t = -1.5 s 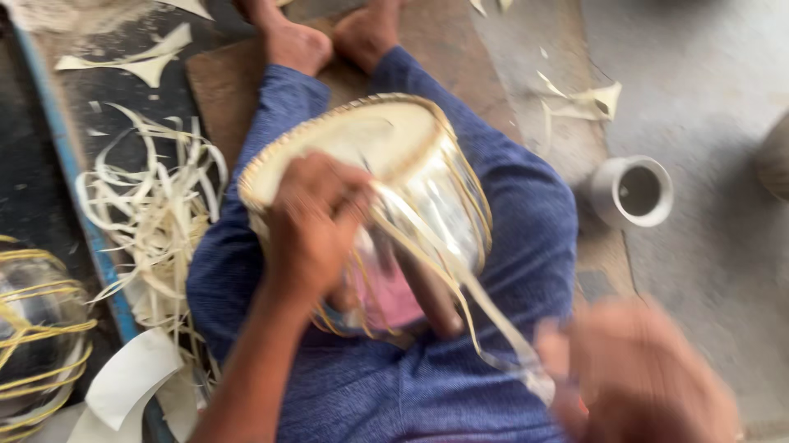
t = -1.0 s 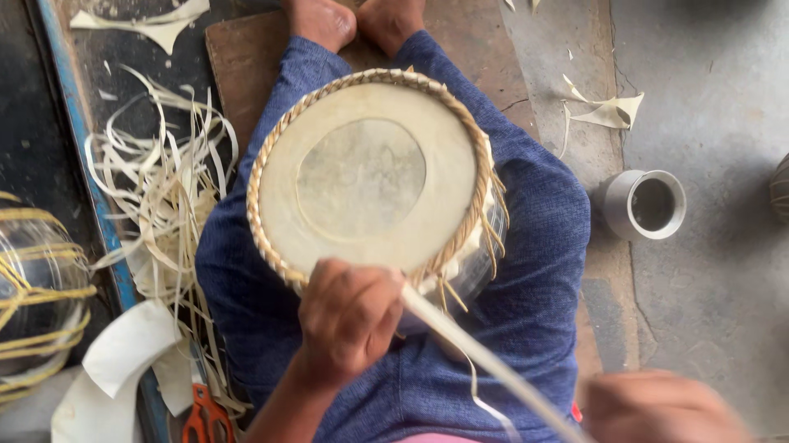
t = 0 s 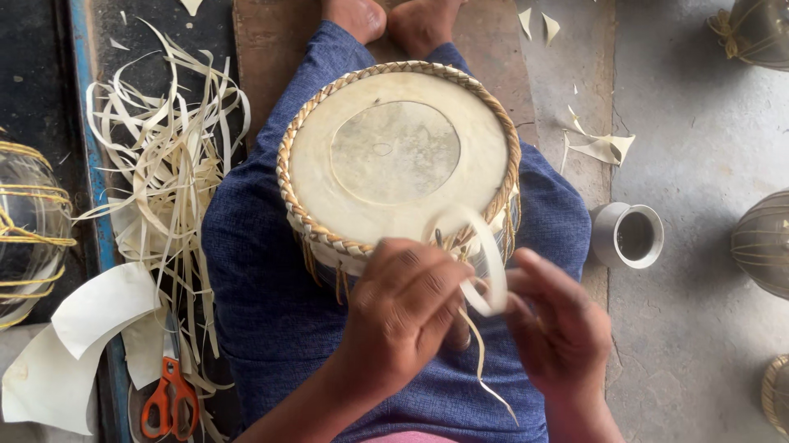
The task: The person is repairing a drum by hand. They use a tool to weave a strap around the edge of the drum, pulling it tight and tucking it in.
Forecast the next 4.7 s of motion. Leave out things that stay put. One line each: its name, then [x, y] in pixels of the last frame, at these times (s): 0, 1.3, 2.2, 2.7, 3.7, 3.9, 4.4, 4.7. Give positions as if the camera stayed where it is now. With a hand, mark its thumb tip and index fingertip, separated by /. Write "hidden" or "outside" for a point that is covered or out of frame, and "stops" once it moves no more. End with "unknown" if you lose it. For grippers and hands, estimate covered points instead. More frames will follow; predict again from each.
metal drum with hide head and braided rim: [398, 175] [398, 175] [398, 179] [414, 181] [429, 192] [412, 200] [420, 205] [421, 206]
cream rawhide strap: [488, 252] [401, 195] [419, 157] [409, 187] [450, 258] [433, 248] [479, 298] [478, 331]
left hand: [464, 289]/[466, 267] [422, 238]/[414, 231] [443, 214]/[431, 219] [451, 199]/[431, 211] [477, 279]/[485, 256] [456, 276]/[458, 261] stops
right hand: [506, 303]/[523, 260] [492, 280]/[491, 262] [401, 326]/[438, 281] [475, 383]/[481, 339] [520, 300]/[526, 288] [454, 300]/[471, 298] [529, 332]/[520, 336] [496, 330]/[502, 340]

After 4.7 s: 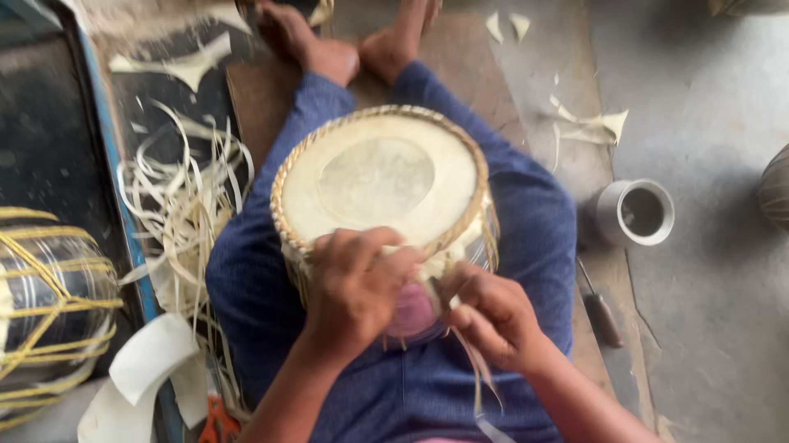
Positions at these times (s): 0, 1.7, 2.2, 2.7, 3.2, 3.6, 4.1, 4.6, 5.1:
metal drum with hide head and braided rim: [385, 209] [387, 191] [361, 189] [360, 178] [371, 179] [373, 183] [375, 178] [382, 209] [381, 193]
awl with wooden handle: [598, 311] hidden [521, 219] [428, 238] [416, 231] [407, 226] [396, 219] [386, 242] [395, 225]
cream rawhide strap: [459, 314] [410, 347] [410, 347] [410, 347] [410, 347] [410, 347] [410, 347] [410, 347] [405, 331]
left hand: [416, 265]/[414, 251] [402, 273]/[394, 259] [386, 283]/[384, 264] [373, 283]/[375, 261] [378, 281]/[377, 262] [383, 274]/[374, 265] [373, 258]/[369, 248] [370, 275]/[365, 259] [409, 327]/[397, 314]

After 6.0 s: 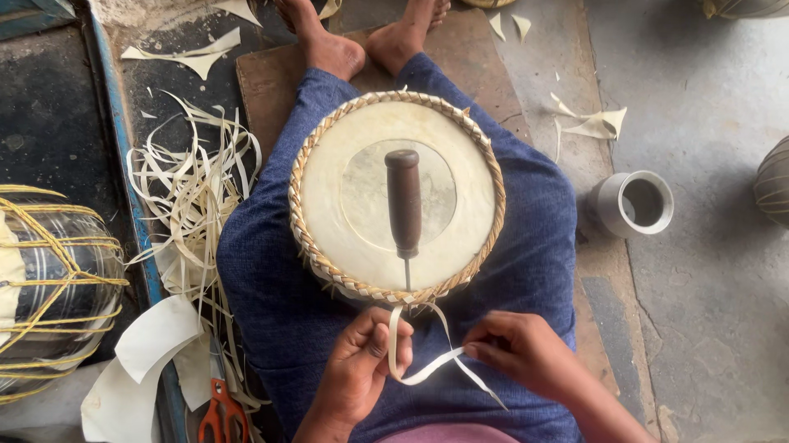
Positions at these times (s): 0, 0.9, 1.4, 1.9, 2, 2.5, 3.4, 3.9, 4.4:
metal drum with hide head and braided rim: [397, 199] [397, 199] [397, 199] [416, 197] [416, 208] [404, 196] [412, 196] [401, 196] [412, 203]
awl with wooden handle: [404, 215] [404, 215] [404, 215] [403, 203] [436, 218] [475, 216] [732, 183] [686, 200] [566, 222]
cream rawhide strap: [402, 373] [403, 355] [402, 345] [427, 347] [427, 347] [417, 327] [414, 226] [423, 254] [416, 188]
left hand: [387, 330]/[407, 334] [407, 316]/[399, 313] [409, 315]/[404, 311] [423, 305]/[416, 286] [426, 307]/[419, 298] [429, 295]/[416, 280] [422, 266]/[417, 265] [437, 276]/[424, 273] [442, 261]/[423, 266]
right hand: [467, 351]/[467, 346] [456, 329]/[455, 319] [456, 309]/[455, 301] [380, 194]/[413, 131] [408, 164]/[425, 114] [455, 174]/[460, 122] [778, 173]/[780, 149] [688, 193]/[704, 190] [576, 196]/[593, 179]

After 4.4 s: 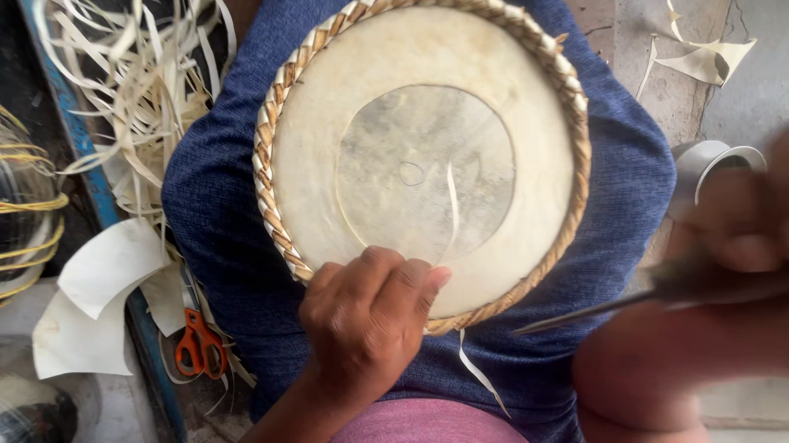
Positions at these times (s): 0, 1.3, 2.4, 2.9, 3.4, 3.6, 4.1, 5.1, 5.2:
metal drum with hide head and braided rim: [422, 162] [399, 160] [421, 135] stops
awl with wooden handle: [690, 283] [399, 272] [404, 216] [404, 216] [404, 216] [404, 216] [404, 216] [421, 199] [452, 244]
cream rawhide strap: [476, 373] [476, 373] [416, 420] [412, 381] [421, 391] [424, 395] [437, 410] outside outside
left hand: [451, 272]/[422, 276] [363, 292]/[343, 271] [422, 361]/[437, 346] [414, 328]/[415, 320] [413, 321]/[414, 308] [417, 321]/[420, 311] [423, 320]/[424, 313] [413, 319]/[418, 311] [410, 319]/[390, 308]
right hand: [732, 246]/[781, 218] [430, 236]/[417, 271] [456, 374]/[456, 362] [480, 338]/[486, 328] [463, 345]/[470, 334] [459, 342]/[465, 331] [453, 336]/[453, 318] [391, 220]/[388, 145] [416, 217]/[407, 155]

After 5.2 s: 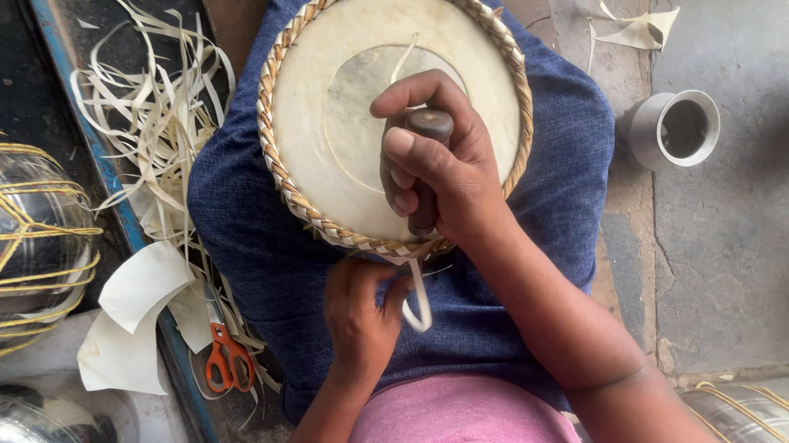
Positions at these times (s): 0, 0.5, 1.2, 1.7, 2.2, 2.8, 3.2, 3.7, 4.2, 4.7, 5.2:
metal drum with hide head and braided rim: [394, 121] [400, 141] [401, 126] [411, 136] [409, 124] [405, 145] [406, 122] [402, 106] [409, 129] stops
awl with wooden handle: [424, 185] [521, 55] [487, 331] [487, 331] [448, 319] [423, 311] [523, 368] [617, 284] [689, 196] [588, 205] [642, 336]
cream rawhide strap: [420, 305] [420, 305] [420, 305] [474, 246] [462, 183] [452, 134] stops
left hand: [407, 277]/[389, 268] [429, 271]/[409, 256] [423, 267]/[403, 239] [434, 272]/[410, 255] [431, 267]/[409, 255] [433, 264]/[409, 250] [455, 259]/[436, 250] [454, 247]/[442, 240] [458, 256]/[451, 238] [459, 255]/[449, 239] [466, 249]/[454, 234]
right hand: [385, 138]/[375, 103] outside [448, 267]/[451, 236] [450, 278]/[447, 251] [549, 182]/[544, 188] [437, 317]/[437, 310] [509, 381]/[487, 362] [609, 342]/[606, 281] [630, 227]/[663, 143] [576, 219]/[589, 160] [665, 367]/[619, 316]

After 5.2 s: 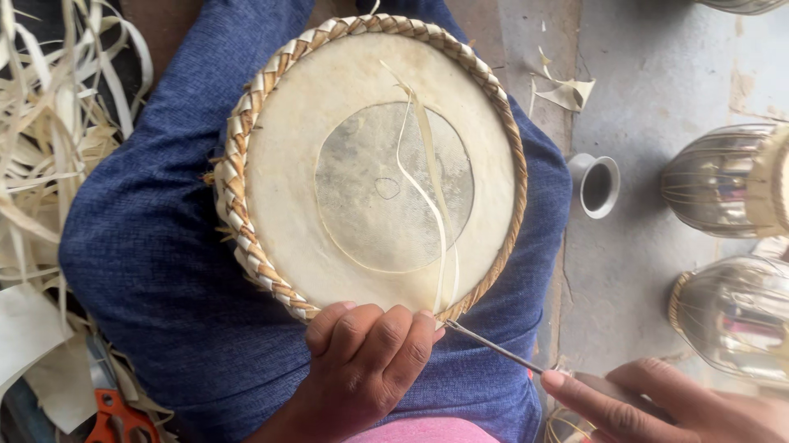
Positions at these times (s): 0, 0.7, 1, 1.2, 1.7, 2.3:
metal drum with hide head and braided rim: [371, 172] [360, 164] [357, 162] [356, 159] [363, 160] [386, 152]
awl with wooden handle: [573, 384] [563, 394] [562, 390] [554, 386] [552, 374] [554, 377]
left hand: [442, 331]/[431, 316] [455, 321]/[420, 315] [456, 317]/[417, 320] [456, 314]/[414, 322] [460, 315]/[418, 317] [447, 322]/[426, 307]
right hand: [604, 425]/[570, 380] outside/[546, 398] outside/[537, 392] outside/[532, 385] [574, 417]/[536, 350] [577, 408]/[545, 347]

